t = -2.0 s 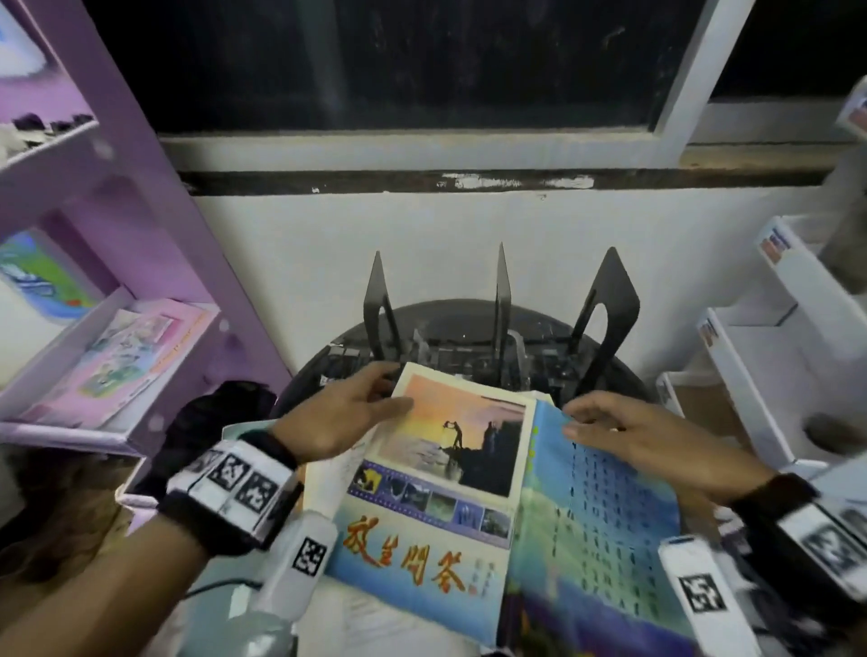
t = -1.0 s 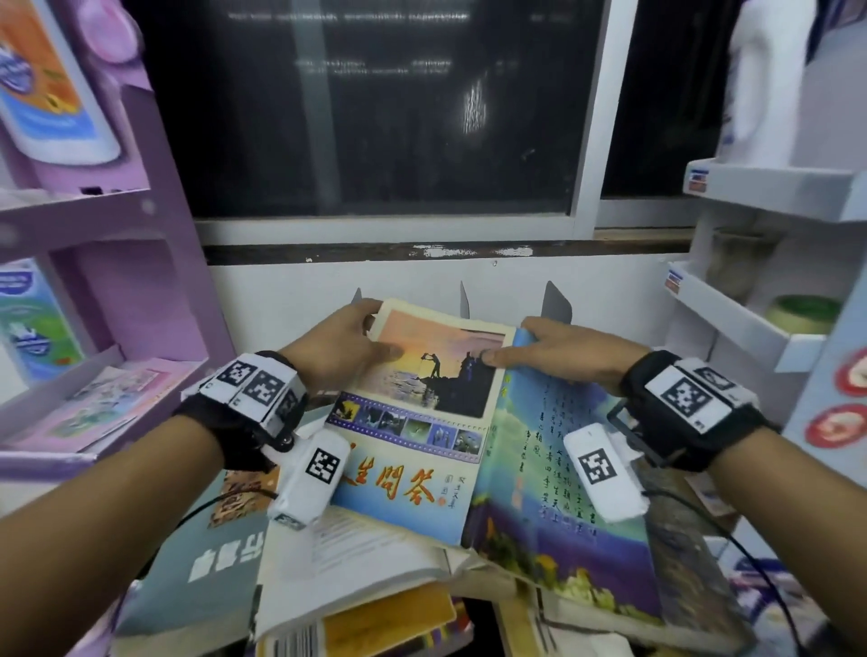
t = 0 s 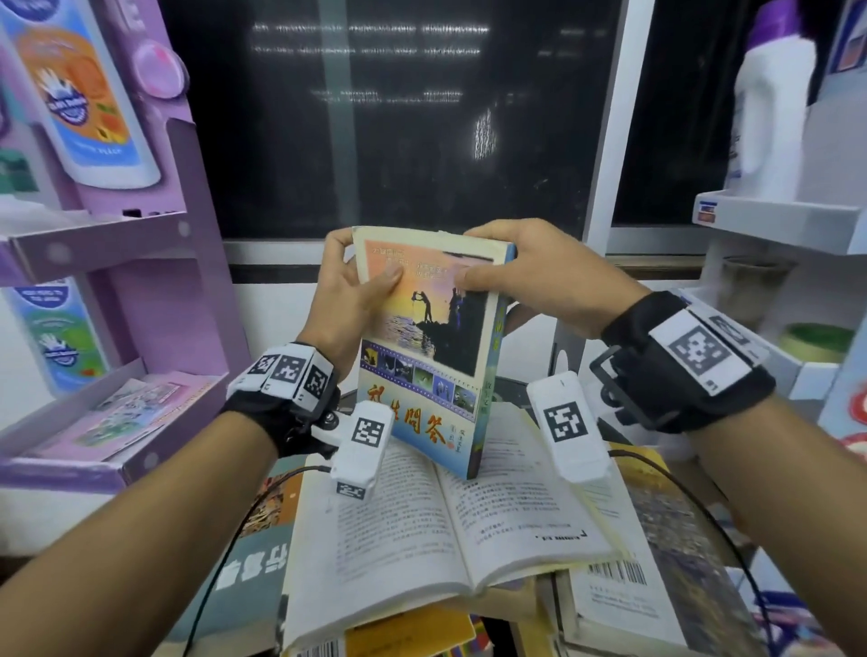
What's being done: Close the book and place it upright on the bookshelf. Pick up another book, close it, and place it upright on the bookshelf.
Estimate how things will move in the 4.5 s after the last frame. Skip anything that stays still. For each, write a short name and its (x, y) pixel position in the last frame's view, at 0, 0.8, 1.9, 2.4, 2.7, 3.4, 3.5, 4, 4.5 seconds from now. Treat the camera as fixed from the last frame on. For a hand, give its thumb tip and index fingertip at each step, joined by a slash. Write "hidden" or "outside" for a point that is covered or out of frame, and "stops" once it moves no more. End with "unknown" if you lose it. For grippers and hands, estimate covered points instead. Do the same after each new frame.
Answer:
blue paperback with sunset cover: (431, 347) (429, 334) (375, 339) (360, 339) (356, 339) (351, 336) (350, 336) (372, 348) (372, 348)
pale yellow paperback: (450, 522) (450, 522) (450, 522) (450, 522) (450, 522) (450, 522) (450, 522) (450, 522) (453, 497)
left hand: (398, 266)/(373, 243) (416, 255)/(413, 232) (373, 321)/(381, 313) (368, 330)/(377, 316) (366, 330)/(374, 316) (364, 331)/(373, 314) (364, 330)/(374, 314) (359, 349)/(359, 343) (377, 417)/(372, 424)
right hand: (458, 276)/(454, 255) (452, 269)/(438, 265) (385, 307)/(393, 303) (361, 314)/(374, 308) (358, 318)/(371, 304) (359, 325)/(372, 307) (359, 325)/(373, 307) (378, 338)/(392, 329) (452, 400)/(472, 399)

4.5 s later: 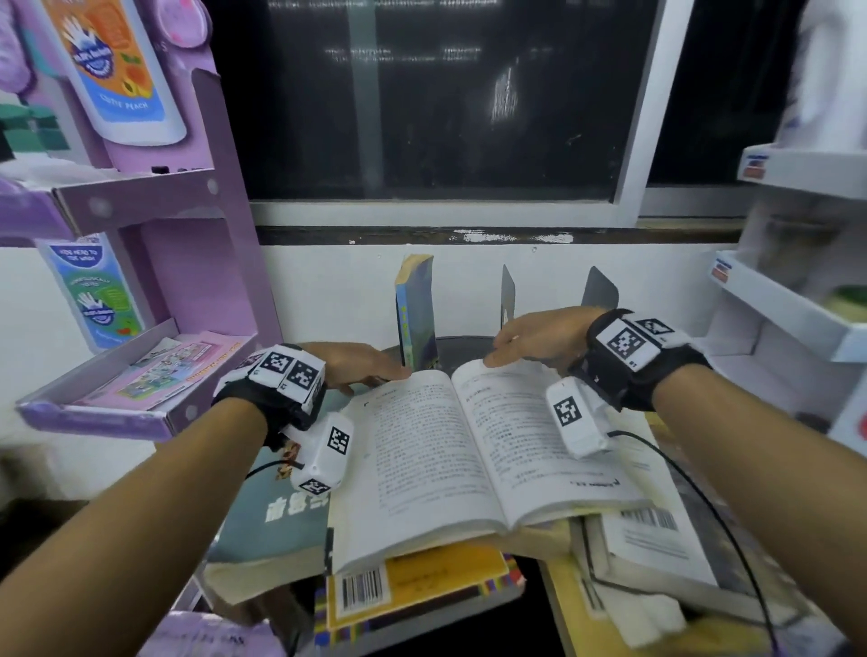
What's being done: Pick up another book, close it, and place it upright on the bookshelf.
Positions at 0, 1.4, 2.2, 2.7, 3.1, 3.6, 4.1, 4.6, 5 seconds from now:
pale yellow paperback: (477, 454) (478, 400) (471, 318) (468, 322) (429, 333) (438, 333) (435, 325) (448, 340) (485, 319)
left hand: (409, 371)/(403, 379) (424, 338)/(424, 323) (434, 264)/(426, 235) (409, 257)/(377, 239) (403, 250)/(400, 247) (424, 264)/(425, 256) (395, 253)/(397, 236) (409, 241)/(423, 231) (408, 231)/(414, 221)
right hand: (485, 354)/(502, 356) (524, 332)/(531, 291) (523, 251)/(551, 217) (507, 253)/(528, 217) (432, 268)/(450, 231) (422, 294)/(449, 238) (452, 270)/(469, 217) (468, 284)/(445, 243) (501, 252)/(493, 227)

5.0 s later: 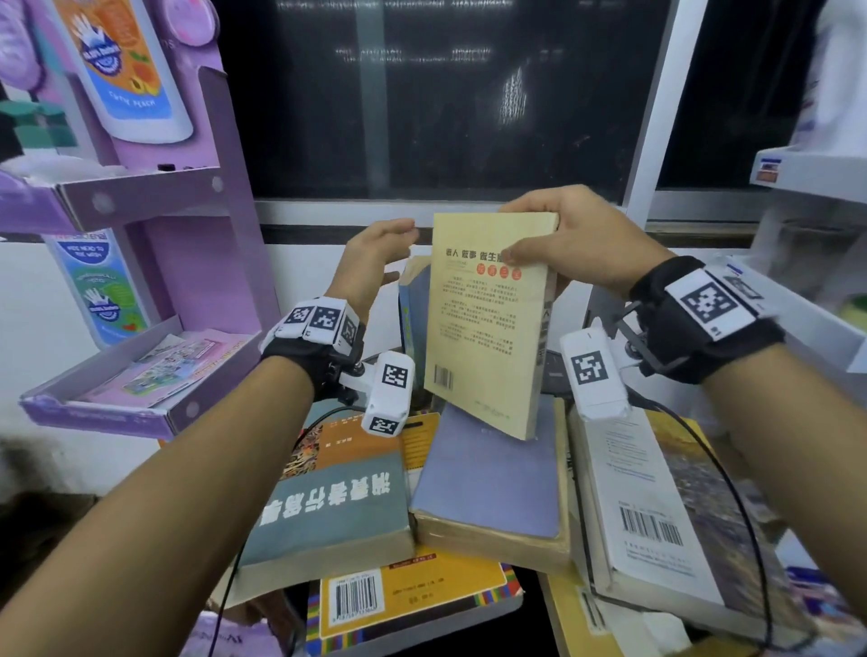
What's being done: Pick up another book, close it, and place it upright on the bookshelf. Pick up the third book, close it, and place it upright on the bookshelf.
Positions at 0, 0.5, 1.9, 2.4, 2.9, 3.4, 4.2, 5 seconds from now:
pale yellow paperback: (489, 322) (476, 299) (418, 325) (417, 325) (416, 326) (417, 326) (414, 312) (414, 312)
grey-green book with orange band: (332, 494) (332, 494) (332, 494) (332, 494) (332, 494) (332, 494) (337, 475) (337, 477)
left hand: (411, 233)/(417, 223) (411, 268)/(410, 256) (414, 322)/(401, 264) (412, 327)/(403, 266) (410, 327)/(401, 268) (396, 323)/(377, 283) (309, 406)/(289, 393) (305, 448)/(287, 448)
right hand: (506, 255)/(498, 230) (490, 243)/(492, 228) (412, 302)/(418, 277) (414, 322)/(419, 269) (412, 324)/(418, 270) (403, 313)/(420, 289) (342, 385)/(380, 370) (347, 425)/(380, 411)

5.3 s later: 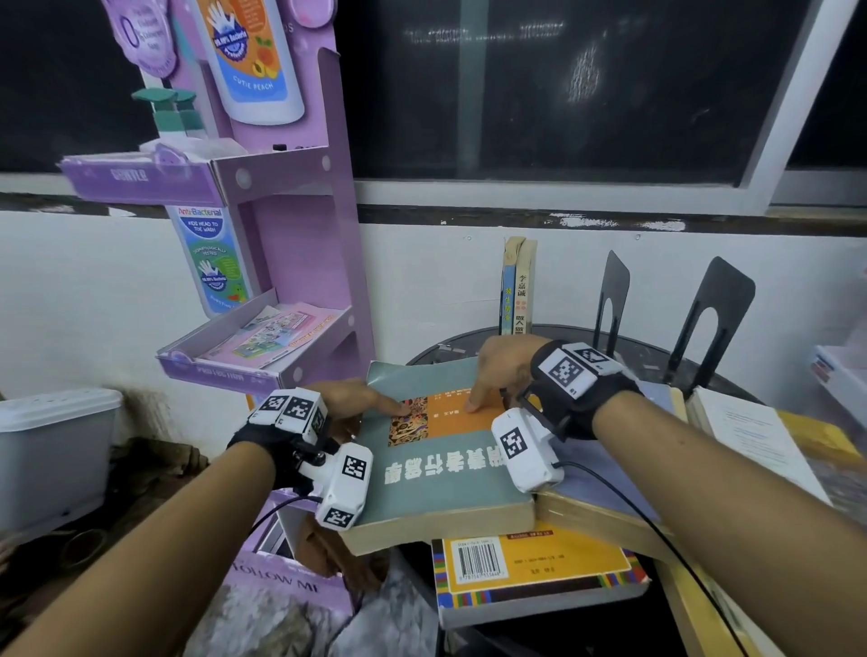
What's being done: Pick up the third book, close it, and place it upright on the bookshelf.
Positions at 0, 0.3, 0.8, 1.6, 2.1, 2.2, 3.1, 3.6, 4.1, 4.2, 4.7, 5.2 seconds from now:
grey-green book with orange band: (436, 448) (436, 443) (441, 397) (460, 337) (454, 342) (455, 341) (554, 299) (681, 283) (638, 281) (629, 273) (588, 272) (556, 294)
left hand: (422, 418)/(400, 417) (421, 408)/(406, 393) (427, 352)/(413, 353) (438, 301)/(427, 249) (400, 236)/(401, 233) (404, 234)/(402, 231) (507, 114)/(510, 135) (545, 198)/(534, 187) (552, 240)/(542, 228) (552, 240)/(542, 229) (538, 258)/(540, 248) (538, 261)/(539, 253)
right hand: (461, 409)/(489, 395) (466, 414)/(486, 396) (479, 382)/(500, 338) (500, 297)/(528, 237) (481, 298)/(480, 234) (480, 293)/(473, 231) (569, 197)/(580, 162) (696, 169)/(724, 125) (666, 191)/(682, 178) (655, 190)/(672, 177) (604, 202)/(622, 196) (560, 235)/(572, 229)

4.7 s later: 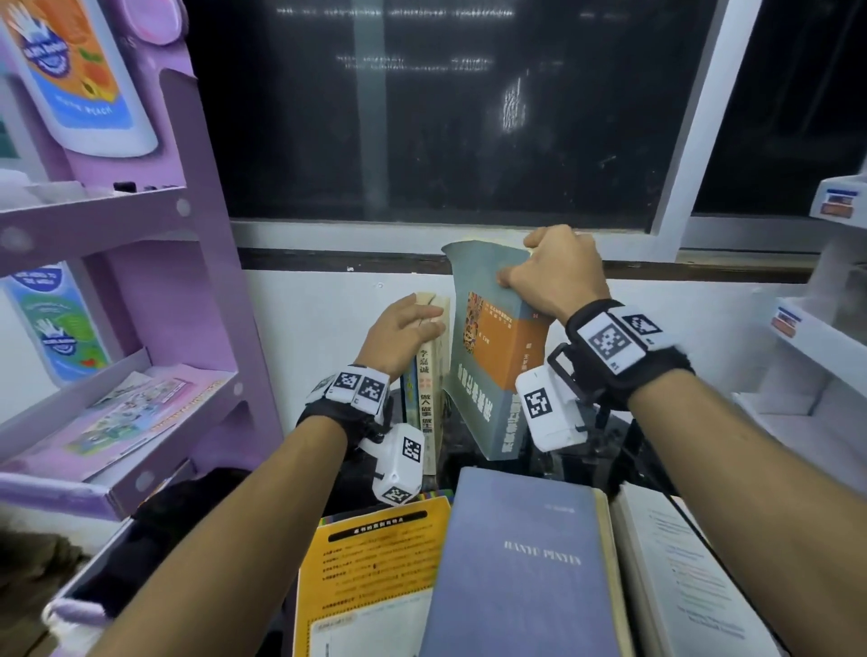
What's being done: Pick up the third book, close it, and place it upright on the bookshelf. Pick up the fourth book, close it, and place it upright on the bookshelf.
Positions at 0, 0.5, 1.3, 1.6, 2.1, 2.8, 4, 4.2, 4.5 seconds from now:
grey-green book with orange band: (496, 348) (460, 368) (458, 385) (456, 381) (444, 377) (441, 380) (455, 430) stops
left hand: (443, 324)/(447, 311) (444, 328)/(446, 316) (442, 330)/(445, 321) (438, 327)/(439, 324) (442, 334)/(434, 324) (435, 335)/(427, 324) (488, 477)/(446, 454) (504, 514)/(459, 492) (511, 543)/(473, 521)
right hand: (509, 266)/(529, 258) (466, 300)/(481, 291) (438, 362)/(453, 294) (452, 383)/(447, 297) (439, 380)/(439, 296) (441, 381)/(437, 301) (515, 540)/(523, 471) (533, 551)/(539, 469) (560, 582)/(552, 512)

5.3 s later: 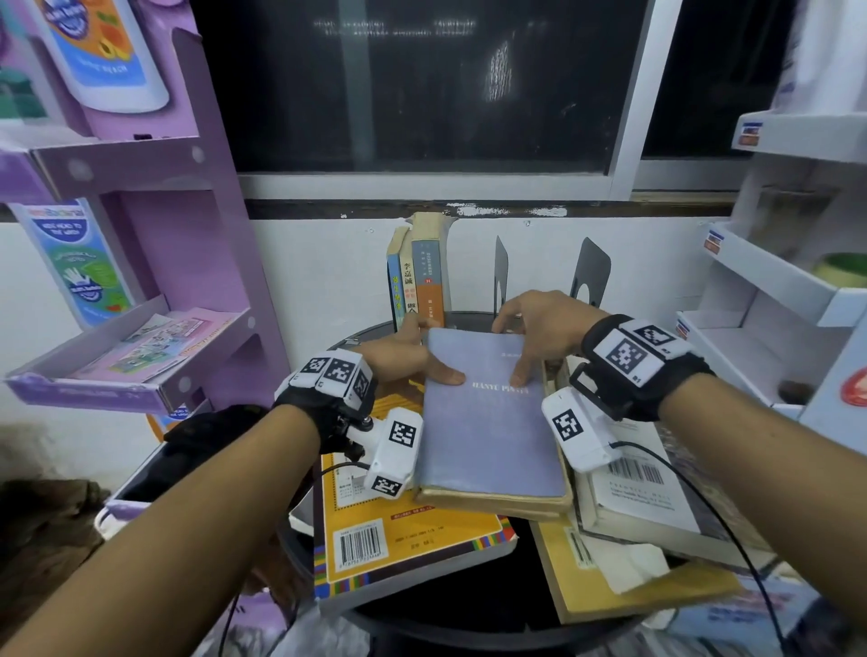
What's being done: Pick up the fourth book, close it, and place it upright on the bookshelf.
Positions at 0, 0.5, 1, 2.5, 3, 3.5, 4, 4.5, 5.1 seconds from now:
thick lavender dictionary: (492, 420) (473, 361) (444, 352) (429, 357) (418, 364) (417, 362) (435, 365) (439, 361) (497, 323)
left hand: (458, 380)/(441, 339) (447, 337)/(431, 281) (430, 340)/(409, 259) (427, 263)/(415, 235) (420, 271)/(406, 272) (404, 254)/(415, 267) (427, 249)/(418, 273) (423, 250)/(413, 263) (406, 235)/(398, 223)
right hand: (516, 386)/(497, 338) (494, 317)/(487, 271) (463, 310)/(473, 253) (445, 276)/(422, 261) (422, 277)/(397, 270) (377, 347)/(400, 267) (417, 335)/(436, 269) (427, 318)/(427, 275) (494, 268)/(508, 225)

